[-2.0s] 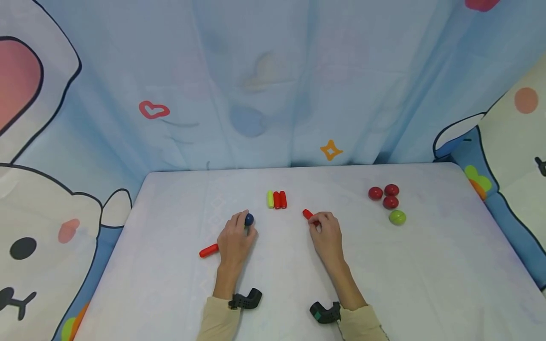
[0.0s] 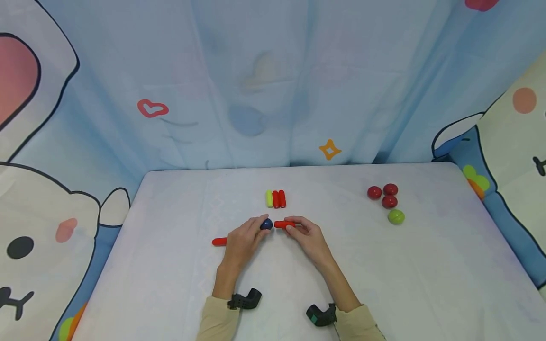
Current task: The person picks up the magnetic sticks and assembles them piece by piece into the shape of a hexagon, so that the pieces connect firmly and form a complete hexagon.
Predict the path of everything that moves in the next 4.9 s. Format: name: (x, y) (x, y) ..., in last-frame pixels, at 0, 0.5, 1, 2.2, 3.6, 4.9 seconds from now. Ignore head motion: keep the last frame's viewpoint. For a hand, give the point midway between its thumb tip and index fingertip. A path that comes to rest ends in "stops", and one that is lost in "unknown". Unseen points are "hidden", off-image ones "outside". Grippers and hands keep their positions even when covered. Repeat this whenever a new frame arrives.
chain of magnetic sticks and balls: (266, 224) (255, 221) (257, 228) (218, 245) stops
red magnetic stick: (284, 224) (274, 224) (272, 226) (262, 222) stops
green magnetic ball: (396, 217) (396, 217) (396, 217) (396, 217) (400, 216) (389, 204)
right hand: (300, 222) (299, 222) (298, 223) (304, 218) (408, 201) (406, 197)

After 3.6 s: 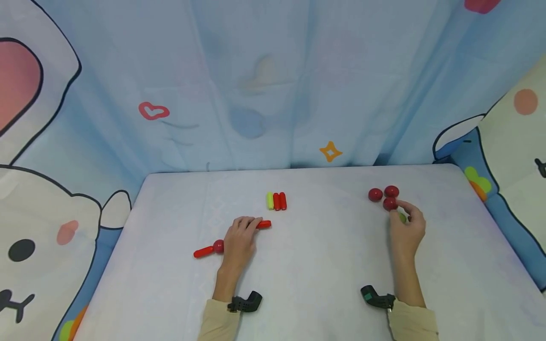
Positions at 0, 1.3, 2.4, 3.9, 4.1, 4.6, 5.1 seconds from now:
red magnetic stick: (264, 224) (264, 224) (264, 225) (263, 226) (267, 229) (271, 233) (271, 234)
green magnetic ball: (401, 218) (390, 206) (305, 219) (278, 226) (280, 231) (284, 236) (284, 234)
left hand: (275, 223) (275, 222) (276, 222) (279, 223) (283, 227) (287, 231) (287, 231)
right hand: (409, 203) (407, 199) (320, 215) (303, 227) stops

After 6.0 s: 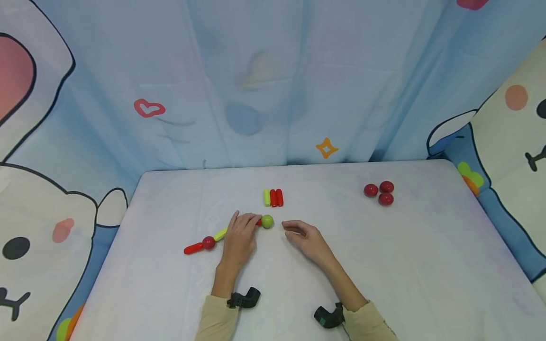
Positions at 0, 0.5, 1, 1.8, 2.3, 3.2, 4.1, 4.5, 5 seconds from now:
green magnetic ball: (267, 222) (261, 219) (258, 217) stops
red magnetic stick: (280, 197) (280, 197) (280, 197) (279, 198) (288, 201) (277, 216) (274, 220) (273, 222) (266, 221)
right hand: (299, 226) (298, 227) (299, 227) (294, 199) (298, 201) (292, 214) (288, 218) stops

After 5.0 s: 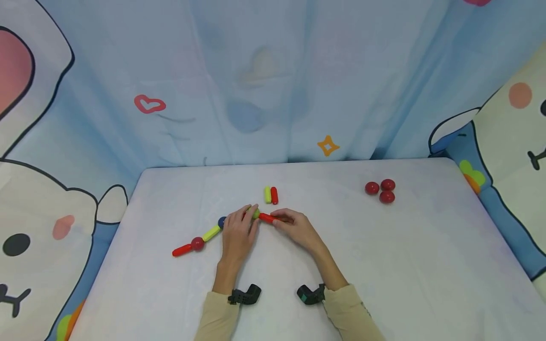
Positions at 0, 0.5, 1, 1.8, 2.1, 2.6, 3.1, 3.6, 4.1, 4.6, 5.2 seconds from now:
red magnetic ball: (386, 197) (386, 197) (386, 197) (386, 197) (386, 197) (386, 197) (389, 195) (391, 198) (362, 183) (314, 197) (284, 219)
right hand: (287, 216) (290, 215) (307, 206) (318, 201) (318, 201) (342, 190) (395, 188) (399, 196) (377, 175) (328, 192) (296, 215)

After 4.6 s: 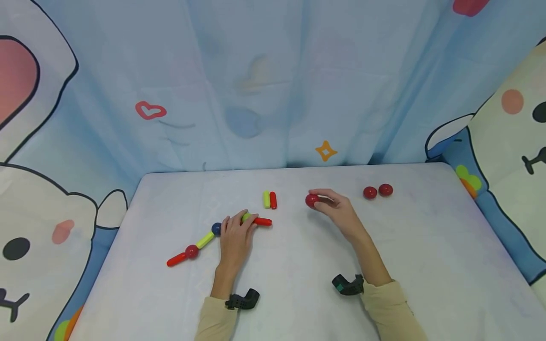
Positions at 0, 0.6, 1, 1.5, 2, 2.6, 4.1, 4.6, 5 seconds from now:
chain of magnetic sticks and balls: (206, 240) (206, 240) (207, 241) (205, 246) (202, 247) (196, 249) (189, 255) stops
red magnetic stick: hidden hidden hidden hidden (222, 229) (219, 230) (211, 234) stops
green magnetic ball: (247, 218) (247, 217) (249, 219) (244, 218) (245, 221) (234, 221) (225, 223) stops
red magnetic stick: (263, 222) (263, 222) (266, 223) (261, 221) (261, 221) (259, 225) (245, 221) stops
red magnetic ball: (312, 201) (282, 223) (280, 225) (276, 221) (273, 221) (268, 225) (258, 223) stops
yellow-green magnetic stick: (266, 200) (266, 200) (266, 200) (266, 200) (266, 200) (266, 200) (265, 201) (269, 212) (275, 218)
right hand: (325, 196) (294, 219) (292, 221) (294, 219) (294, 220) (294, 223) (277, 199) (282, 211) (287, 218)

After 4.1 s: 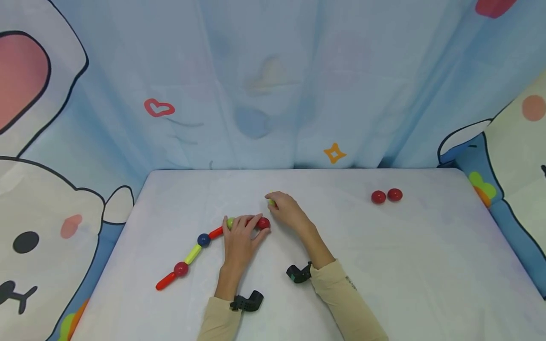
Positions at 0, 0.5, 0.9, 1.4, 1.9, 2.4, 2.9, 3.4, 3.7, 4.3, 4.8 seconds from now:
chain of magnetic sticks and balls: (194, 254) (194, 254) (194, 254) (193, 254) (193, 254) (193, 254) (192, 254) (192, 254) (192, 254) (188, 259) (183, 268)
red magnetic stick: (216, 233) (216, 233) (216, 232) (217, 233) (217, 232) (217, 231) (217, 231) (217, 231) (217, 231) (211, 233) (203, 239)
green magnetic ball: (230, 223) (230, 223) (231, 223) (231, 222) (231, 222) (231, 223) (230, 223) (230, 222) (230, 223) (223, 224) (214, 227)
red magnetic ball: (264, 224) (263, 225) (263, 224) (264, 224) (264, 225) (264, 223) (262, 222) (263, 221) (263, 221) (253, 218) (243, 216)
yellow-green magnetic stick: (270, 202) (275, 213) (281, 219) (280, 219) (280, 220) (281, 223) (278, 226) (277, 225) (277, 226) (269, 223) (260, 219)
left hand: (281, 220) (281, 220) (281, 220) (282, 220) (282, 220) (281, 220) (279, 219) (280, 218) (280, 219) (276, 218) (269, 216)
right hand: (283, 201) (288, 213) (292, 220) (294, 218) (295, 218) (296, 222) (292, 223) (292, 223) (291, 223) (292, 222) (295, 219)

